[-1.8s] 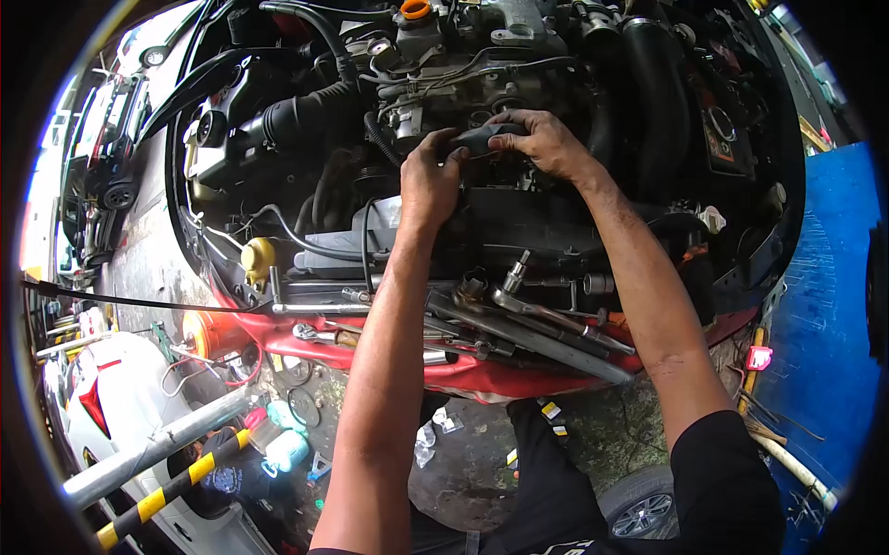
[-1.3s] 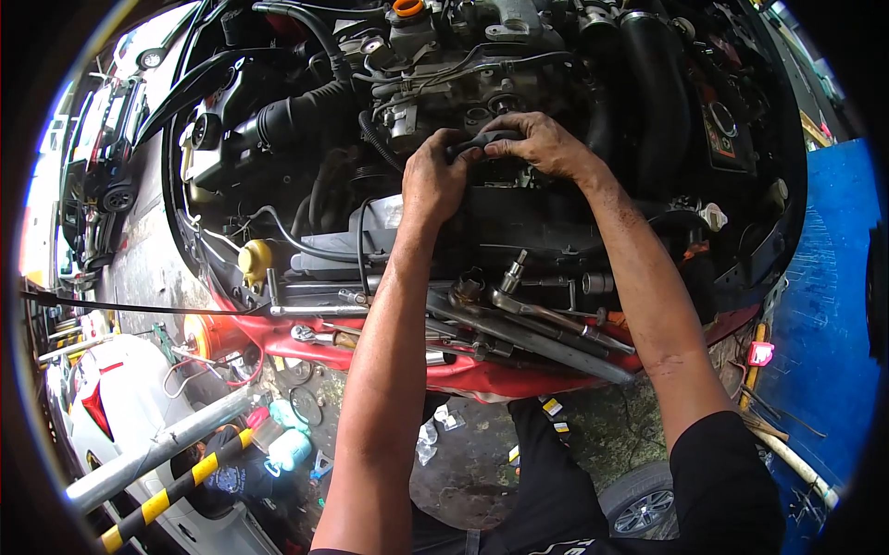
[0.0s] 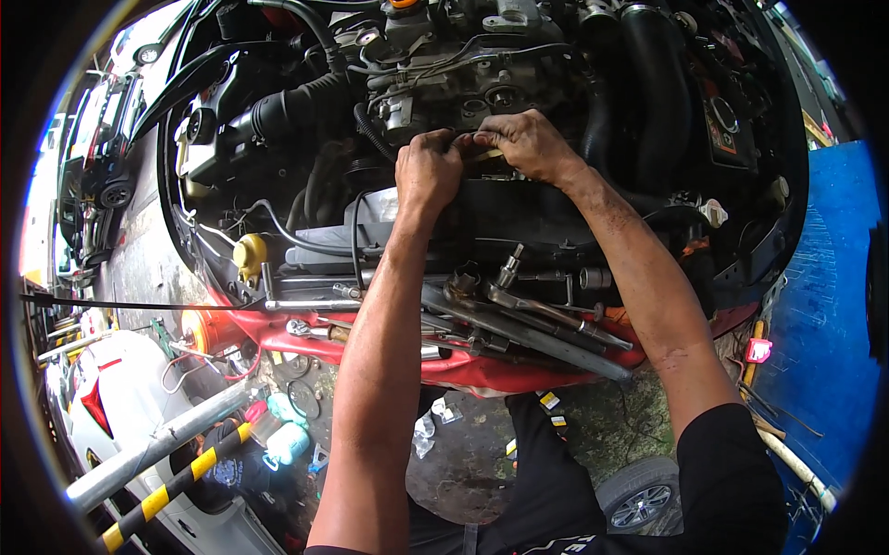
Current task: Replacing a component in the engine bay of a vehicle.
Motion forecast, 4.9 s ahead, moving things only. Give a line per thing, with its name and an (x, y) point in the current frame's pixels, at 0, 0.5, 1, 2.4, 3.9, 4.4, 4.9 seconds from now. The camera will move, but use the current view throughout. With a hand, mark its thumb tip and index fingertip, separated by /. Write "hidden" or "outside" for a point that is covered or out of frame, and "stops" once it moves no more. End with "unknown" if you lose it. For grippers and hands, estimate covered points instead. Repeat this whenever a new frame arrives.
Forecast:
dark gray sandpaper strip: (469, 140) (485, 115) (493, 128) (512, 119) (507, 111) (512, 115) (507, 109)
left hand: (468, 136)/(452, 135) (470, 137)/(449, 124) (474, 125)/(478, 112) (493, 122)/(490, 123) (489, 126)/(487, 126) (497, 112)/(485, 114) (488, 115)/(485, 118)
right hand: (478, 136)/(479, 138) (486, 108)/(470, 104) (504, 154)/(490, 141) (530, 125)/(528, 126) (527, 126)/(525, 126) (532, 121)/(531, 118) (526, 120)/(523, 127)

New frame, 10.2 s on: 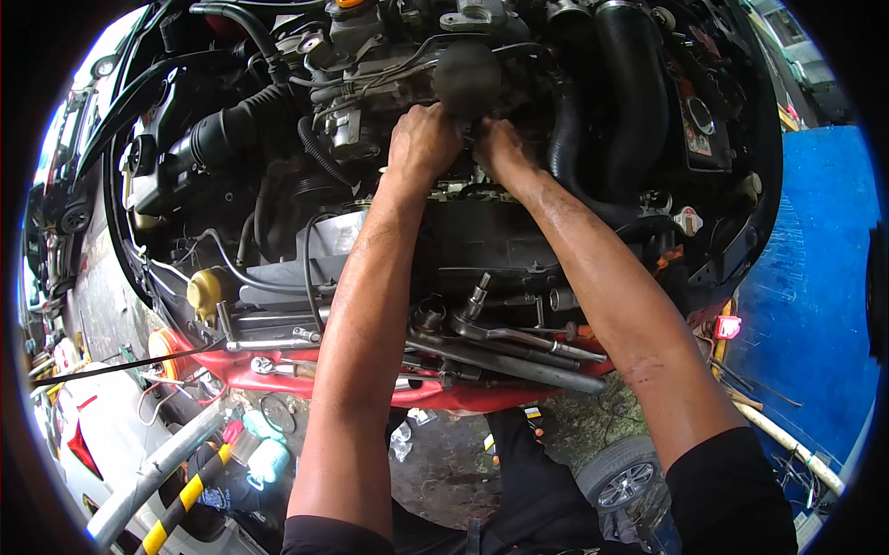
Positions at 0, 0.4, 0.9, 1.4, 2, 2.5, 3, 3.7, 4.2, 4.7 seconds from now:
left hand: (451, 130)/(439, 131) (451, 132)/(442, 135) (450, 125)/(438, 128) (450, 124)/(436, 125) (459, 125)/(445, 122) (459, 137)/(437, 135) (457, 136)/(457, 122) (447, 116)/(438, 115) (453, 123)/(441, 124) (451, 121)/(440, 123)
right hand: (477, 130)/(479, 134) (479, 136)/(479, 137) (475, 129)/(476, 137) (476, 129)/(480, 126) (482, 127)/(482, 129) (490, 158)/(494, 161) (471, 129)/(467, 126) (477, 121)/(480, 121) stops

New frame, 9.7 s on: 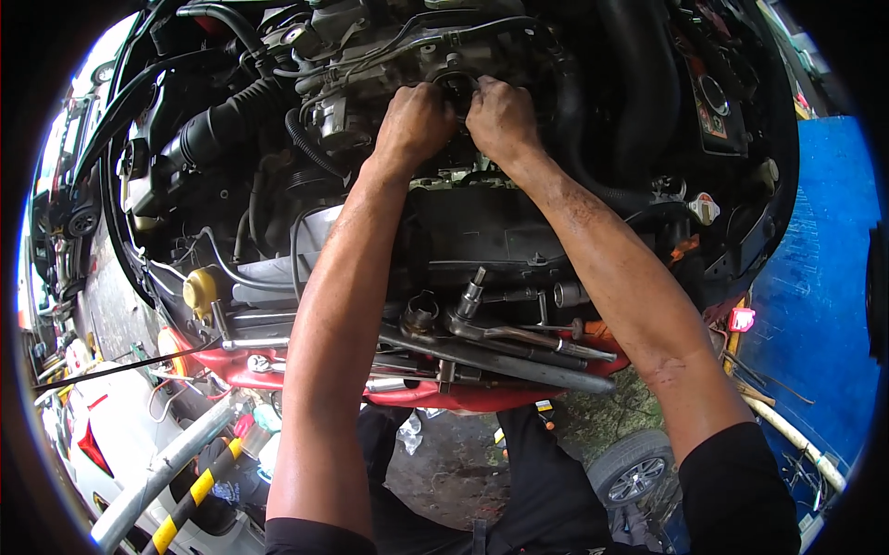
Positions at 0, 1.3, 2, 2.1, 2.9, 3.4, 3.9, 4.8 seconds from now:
dark gray sandpaper strip: (460, 105) (459, 104) (460, 103) (458, 103) (462, 99) (441, 84) (458, 90) (503, 130)
left hand: (448, 97)/(436, 100) (444, 96)/(435, 97) (447, 95)/(437, 96) (447, 97)/(435, 100) (453, 98)/(459, 82) (443, 85)/(432, 78) (436, 109)/(435, 110) (408, 191)/(392, 180)
right hand: (471, 101)/(473, 98) (471, 105)/(471, 100) (474, 106)/(474, 103) (474, 100)/(476, 99) (477, 108)/(478, 100) (493, 99)/(492, 89) (479, 107)/(480, 110) (549, 136)/(541, 124)

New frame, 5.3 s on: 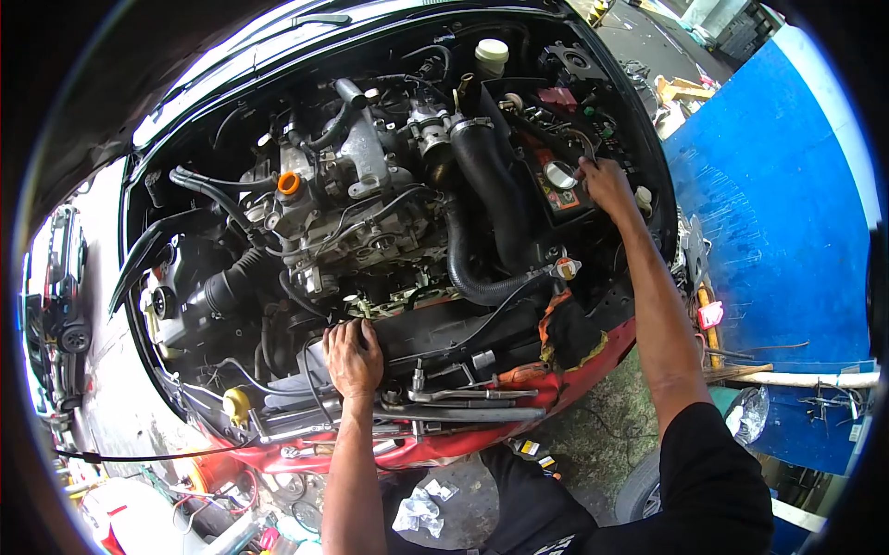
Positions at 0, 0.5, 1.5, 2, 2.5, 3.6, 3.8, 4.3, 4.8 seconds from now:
dark gray sandpaper strip: (572, 150) (575, 121) hidden hidden hidden hidden hidden hidden hidden
round metal sleeve: hidden hidden hidden hidden hidden (268, 383) (320, 394) (351, 387) (354, 389)
dirty black, orange and yellow rag: (569, 330) (569, 330) (569, 330) (569, 330) (569, 330) (569, 330) (569, 330) (591, 317) (494, 332)
left hand: (368, 322)/(364, 320) (378, 317)/(372, 317) (392, 331)/(382, 332) (385, 311)/(375, 311) (340, 288)/(332, 282) (272, 369)/(260, 355) (333, 388)/(311, 369) (365, 389)/(336, 370) (371, 393)/(339, 372)
right hand: (584, 156)/(584, 170) (568, 124)/(595, 121) (290, 392)/(297, 377) (437, 290)/(442, 285) (438, 305)/(443, 300) (425, 307)/(432, 303) (445, 301)/(449, 293) (609, 290)/(614, 277) (516, 322)/(501, 305)

